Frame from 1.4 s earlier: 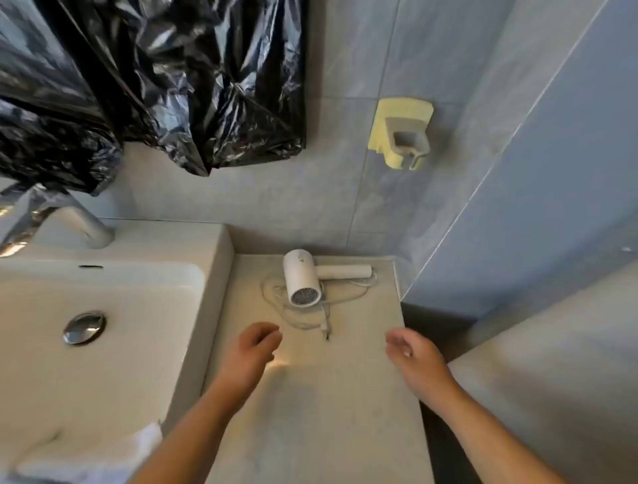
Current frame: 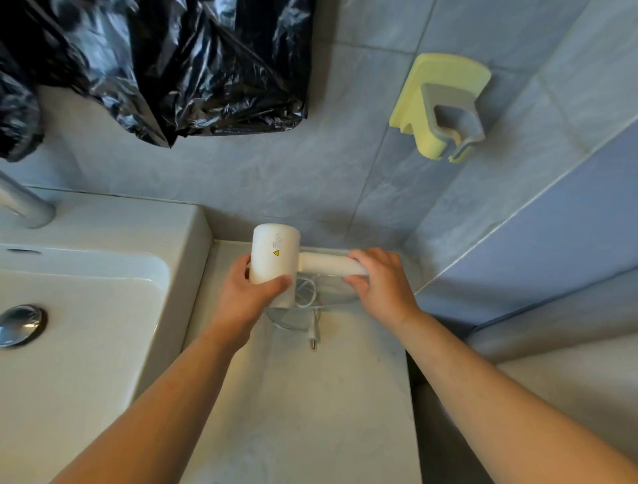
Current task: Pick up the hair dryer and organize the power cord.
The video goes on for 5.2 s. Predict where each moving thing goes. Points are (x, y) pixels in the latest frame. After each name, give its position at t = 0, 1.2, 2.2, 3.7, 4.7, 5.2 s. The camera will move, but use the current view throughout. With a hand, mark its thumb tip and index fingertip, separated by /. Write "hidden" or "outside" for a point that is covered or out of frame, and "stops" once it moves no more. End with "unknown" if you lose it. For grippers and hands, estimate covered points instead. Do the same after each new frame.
white hair dryer: (289, 262) (234, 463) outside outside outside (285, 456)
white power cord with plug: (301, 309) (291, 405) outside (263, 477) outside outside
left hand: (290, 278)/(264, 257) (225, 414)/(219, 350) (212, 480)/(197, 383) (227, 372)/(216, 354) (253, 400)/(252, 376) (246, 384)/(242, 357)
right hand: (347, 278)/(349, 257) (376, 367)/(387, 352) (321, 468)/(329, 443) (273, 463)/(308, 358) (314, 478)/(308, 448) (373, 393)/(360, 396)

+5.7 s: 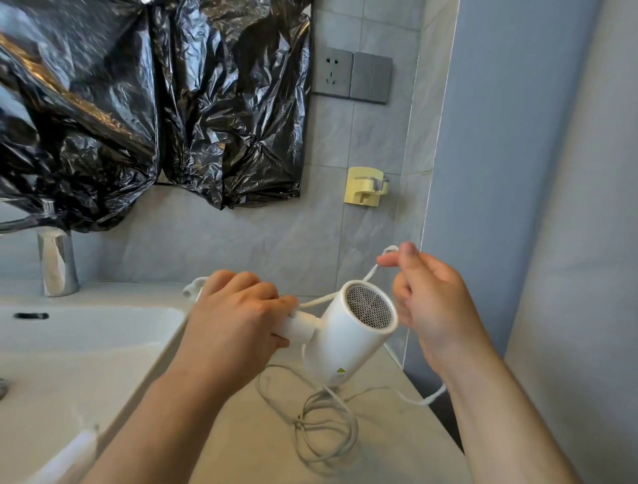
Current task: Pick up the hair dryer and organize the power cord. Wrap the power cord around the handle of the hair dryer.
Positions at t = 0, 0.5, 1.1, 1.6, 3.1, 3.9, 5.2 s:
white hair dryer: (341, 334) (304, 262) (284, 245) (315, 267) (320, 335) (298, 286) (276, 274)
white power cord with plug: (324, 414) (314, 411) (320, 408) (338, 416) (317, 426) (329, 420) (329, 421)
left hand: (276, 359)/(286, 313) (277, 296)/(246, 305) (274, 271)/(279, 305) (302, 273)/(335, 319) (322, 358)/(318, 310) (293, 280)/(300, 294) (294, 279)/(264, 280)
right hand: (402, 246)/(379, 265) (316, 315)/(306, 332) (333, 290)/(333, 322) (349, 265)/(359, 293) (322, 329)/(313, 282) (332, 319)/(322, 304) (309, 314)/(299, 315)

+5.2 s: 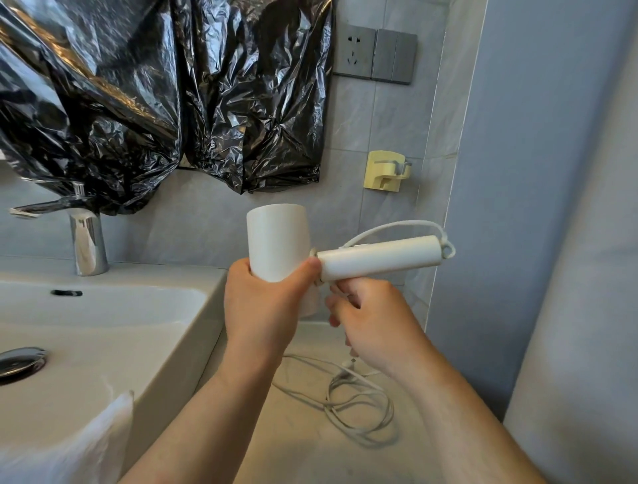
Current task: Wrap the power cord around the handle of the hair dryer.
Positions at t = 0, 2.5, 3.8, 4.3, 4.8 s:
white hair dryer: (299, 254) (330, 264) (309, 255) (311, 266) (314, 278)
white power cord with plug: (351, 399) (349, 407) (345, 411) (345, 417) (344, 419)
left hand: (317, 258)/(286, 261) (334, 286)/(310, 250) (333, 321)/(283, 196) (331, 312)/(296, 221) (316, 302)/(305, 224)
right hand: (331, 295)/(320, 296) (354, 278)/(351, 275) (343, 281)/(374, 298) (334, 279)/(368, 299) (364, 299)/(362, 300)

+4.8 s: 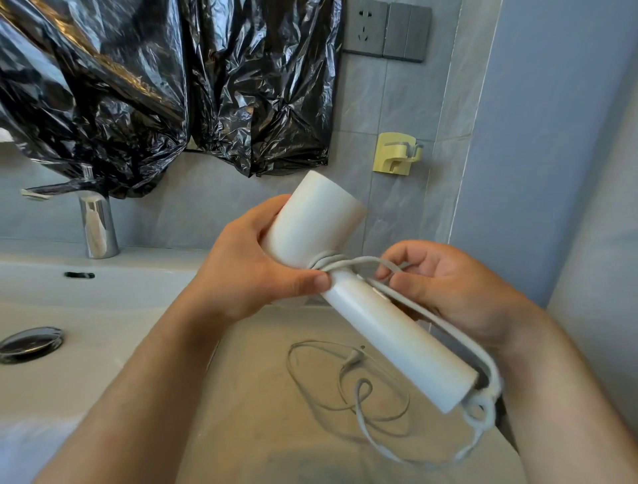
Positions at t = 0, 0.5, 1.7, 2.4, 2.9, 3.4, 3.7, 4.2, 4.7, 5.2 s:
white hair dryer: (329, 257) (297, 219) (333, 246) (318, 252) (316, 241) (333, 239) (304, 217) (292, 221) (325, 252) (339, 269)
white power cord with plug: (361, 394) (342, 383) (362, 382) (356, 388) (371, 372) (376, 374) (362, 377) (356, 374) (390, 363) (398, 352)
left hand: (332, 281)/(319, 204) (319, 228)/(278, 205) (360, 311)/(303, 181) (341, 296)/(300, 201) (336, 287)/(289, 175) (348, 275)/(307, 196) (335, 236)/(272, 193) (331, 251)/(251, 184) (348, 294)/(309, 196) (352, 311)/(324, 217)
right hand: (380, 278)/(378, 279) (351, 261)/(331, 248) (362, 260)/(419, 281) (359, 268)/(391, 286) (397, 248)/(398, 257) (377, 270)/(376, 264) (357, 256)/(342, 265) (338, 295)/(334, 300) (381, 295)/(395, 294) (413, 350)/(433, 319)

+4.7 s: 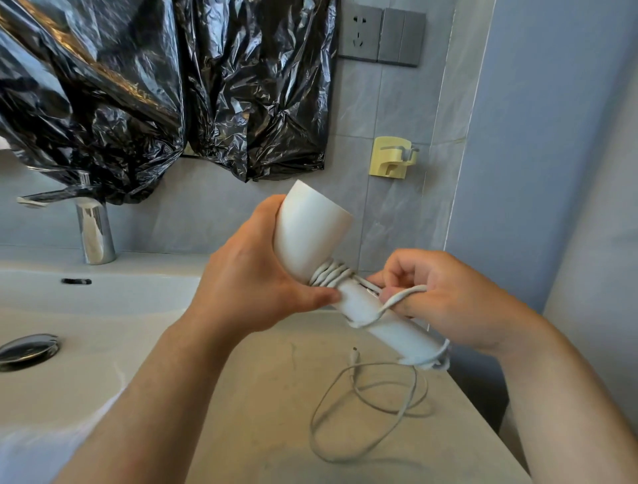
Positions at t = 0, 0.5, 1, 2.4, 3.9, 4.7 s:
white hair dryer: (319, 257) (333, 274) (325, 270) (329, 273) (317, 255) (275, 232)
white power cord with plug: (384, 369) (392, 358) (373, 364) (379, 355) (389, 265) (331, 283)
left hand: (341, 300)/(302, 202) (345, 317)/(318, 223) (345, 308)/(315, 217) (345, 314)/(313, 215) (330, 299)/(295, 185) (319, 252)/(241, 194)
right hand: (374, 301)/(389, 300) (406, 356)/(426, 325) (356, 281)/(372, 295) (366, 282)/(385, 285) (423, 253)/(417, 253) (331, 293)/(317, 298)

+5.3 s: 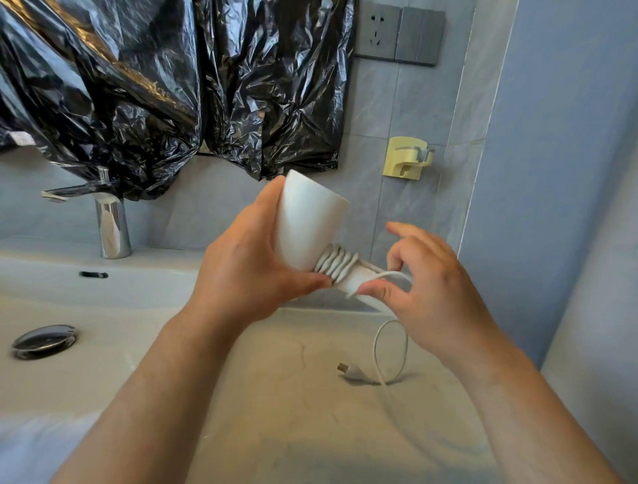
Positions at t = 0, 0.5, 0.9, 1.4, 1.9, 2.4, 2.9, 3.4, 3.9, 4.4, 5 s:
white hair dryer: (314, 237) (343, 236) (346, 246) (337, 255) (333, 264) (328, 275) (327, 275) (331, 274) (296, 233) (320, 239) (330, 266)
white power cord with plug: (374, 277) (377, 268) (366, 277) (361, 282) (355, 287) (352, 317) (353, 315) (351, 301) (337, 257) (345, 292) (351, 309)
left hand: (332, 283)/(294, 175) (373, 306)/(317, 187) (366, 302)/(315, 192) (363, 318)/(312, 188) (362, 317)/(320, 203) (338, 299)/(319, 219) (333, 297)/(321, 218) (331, 276)/(315, 214) (310, 218)/(255, 199) (346, 261)/(305, 209) (350, 276)/(323, 213)
right hand: (354, 285)/(393, 277) (366, 268)/(402, 278) (369, 270)/(394, 283) (363, 276)/(384, 288) (362, 282)/(376, 295) (363, 318)/(368, 321) (371, 310)/(375, 314) (379, 290)/(364, 300) (332, 298)/(317, 284) (355, 297)/(366, 322) (366, 313)/(378, 307)

